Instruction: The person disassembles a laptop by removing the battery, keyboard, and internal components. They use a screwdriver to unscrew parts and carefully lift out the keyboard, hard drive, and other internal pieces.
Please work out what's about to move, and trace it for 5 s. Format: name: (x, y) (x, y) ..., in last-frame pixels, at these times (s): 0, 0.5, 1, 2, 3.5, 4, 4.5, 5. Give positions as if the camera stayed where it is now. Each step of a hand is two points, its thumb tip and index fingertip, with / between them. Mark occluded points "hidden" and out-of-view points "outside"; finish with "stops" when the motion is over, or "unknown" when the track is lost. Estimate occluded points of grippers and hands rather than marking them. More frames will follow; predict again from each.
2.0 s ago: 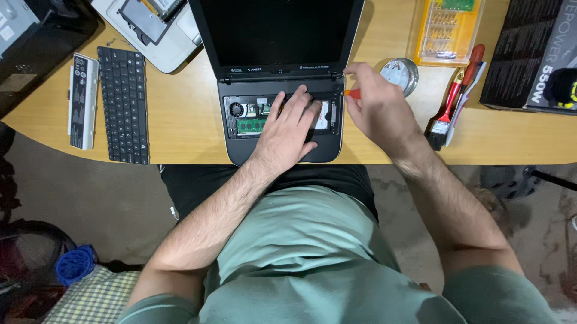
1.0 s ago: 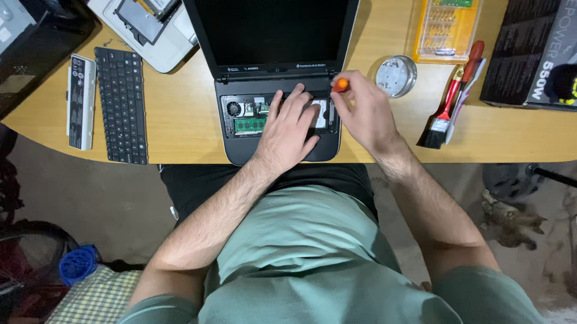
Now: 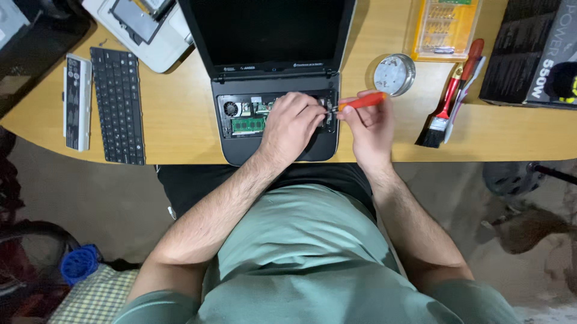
orange-handled screwdriver: (359, 103) (382, 131) (374, 123) (296, 98) (282, 98) stops
left hand: (325, 115)/(323, 112) (390, 88)/(381, 90) (327, 146)/(311, 146) (287, 152)/(276, 117) stops
right hand: (346, 106)/(360, 96) (371, 129)/(383, 126) (365, 122)/(377, 117) (286, 104)/(295, 93) (272, 98)/(272, 89) (279, 91)/(287, 87) (281, 102)/(272, 84) (279, 99)/(282, 86)

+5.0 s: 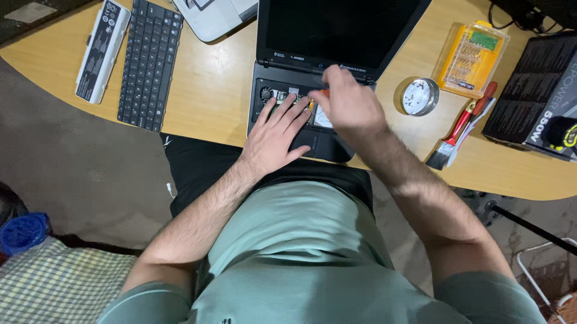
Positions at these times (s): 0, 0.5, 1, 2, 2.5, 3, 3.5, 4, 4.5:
orange-handled screwdriver: (324, 94) (338, 100) (331, 99) (321, 92) (328, 94) (335, 97) (331, 106) (327, 107) (321, 103)
right hand: (320, 93)/(325, 81) (333, 103)/(337, 89) (328, 101)/(327, 89) (323, 92)/(316, 82) (314, 93)/(325, 81) (329, 98)/(330, 86) (329, 110)/(328, 101) (329, 109)/(328, 103) (328, 112)/(328, 109)

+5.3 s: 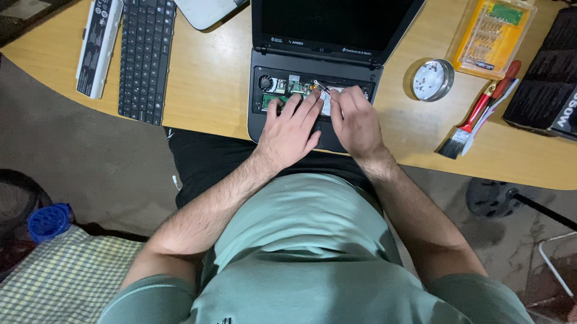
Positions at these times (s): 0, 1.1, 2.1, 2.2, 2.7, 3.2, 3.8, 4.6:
orange-handled screwdriver: (325, 91) (354, 117) (420, 107) (396, 112) (370, 107) (376, 105) (371, 99) (324, 85)
left hand: (318, 132)/(321, 99) (330, 115)/(324, 118) (307, 143)/(302, 130) (309, 140)/(305, 129) (309, 138)/(307, 120) (305, 133)/(305, 116) (306, 112)/(306, 101) (307, 105)/(307, 89)
right hand: (332, 100)/(330, 95) (331, 121)/(332, 117) (405, 104)/(412, 99) (378, 113)/(387, 108) (355, 106)/(365, 107) (374, 101)/(371, 106) (359, 96)/(370, 87) (327, 86)/(328, 82)

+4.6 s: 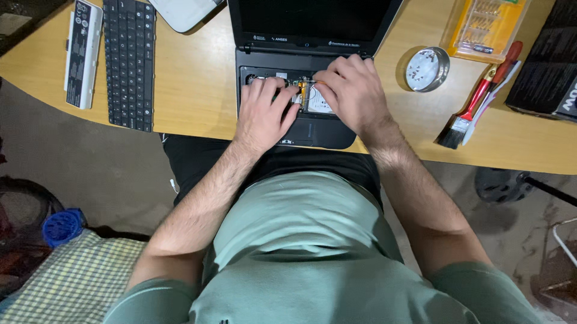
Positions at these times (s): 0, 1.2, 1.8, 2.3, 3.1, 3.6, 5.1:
orange-handled screwdriver: (312, 82) (326, 87) (328, 84) (316, 92) (306, 89) (310, 85) (391, 104)
laptop hard drive with white label: (319, 100) (319, 100) (319, 100) (319, 100) hidden hidden (347, 102)
right hand: (316, 82)/(316, 78) (316, 87)/(315, 87) (316, 84)/(316, 83) (308, 90)/(308, 84) (306, 87)/(306, 83) (307, 85)/(310, 82) (364, 101)/(380, 84)

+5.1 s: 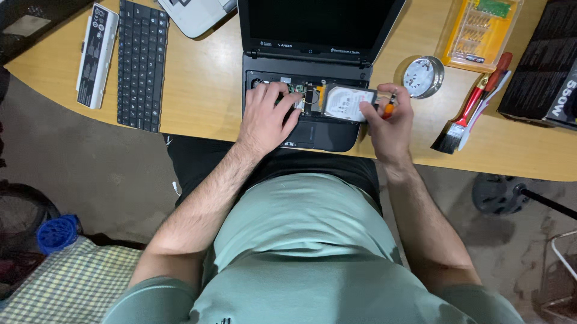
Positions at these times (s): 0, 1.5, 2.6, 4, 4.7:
orange-handled screwdriver: (389, 108) (352, 139) (437, 84) (307, 103) (334, 106)
laptop hard drive with white label: (347, 103) (331, 128) (484, 37) stops
left hand: (298, 109)/(299, 97) (324, 119)/(320, 118) (301, 124)/(296, 123) (299, 117)/(298, 105) (289, 121)/(289, 116)
right hand: (363, 105)/(378, 89) (321, 143)/(340, 121) (409, 70)/(420, 67) (305, 105)/(306, 100) (324, 107)/(328, 99)

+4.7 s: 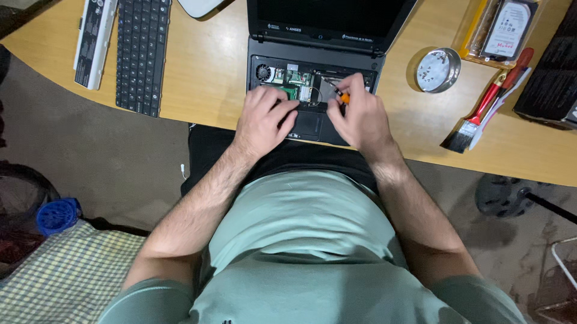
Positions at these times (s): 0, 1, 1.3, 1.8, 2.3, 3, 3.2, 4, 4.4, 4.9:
orange-handled screwdriver: (343, 97) (356, 94) (340, 101) (333, 104) (332, 105) (324, 104) (323, 100) (314, 101) (310, 101) (320, 102)
left hand: (296, 111)/(296, 106) (303, 122)/(308, 106) stops
right hand: (333, 98)/(338, 89) (345, 95)/(366, 82) (328, 101)/(341, 92) (323, 104)/(331, 98) (323, 105)/(331, 99) (314, 106)/(323, 100) (309, 102)/(317, 97) (311, 96)/(318, 83) (306, 102)/(305, 89) (310, 99)/(319, 94)

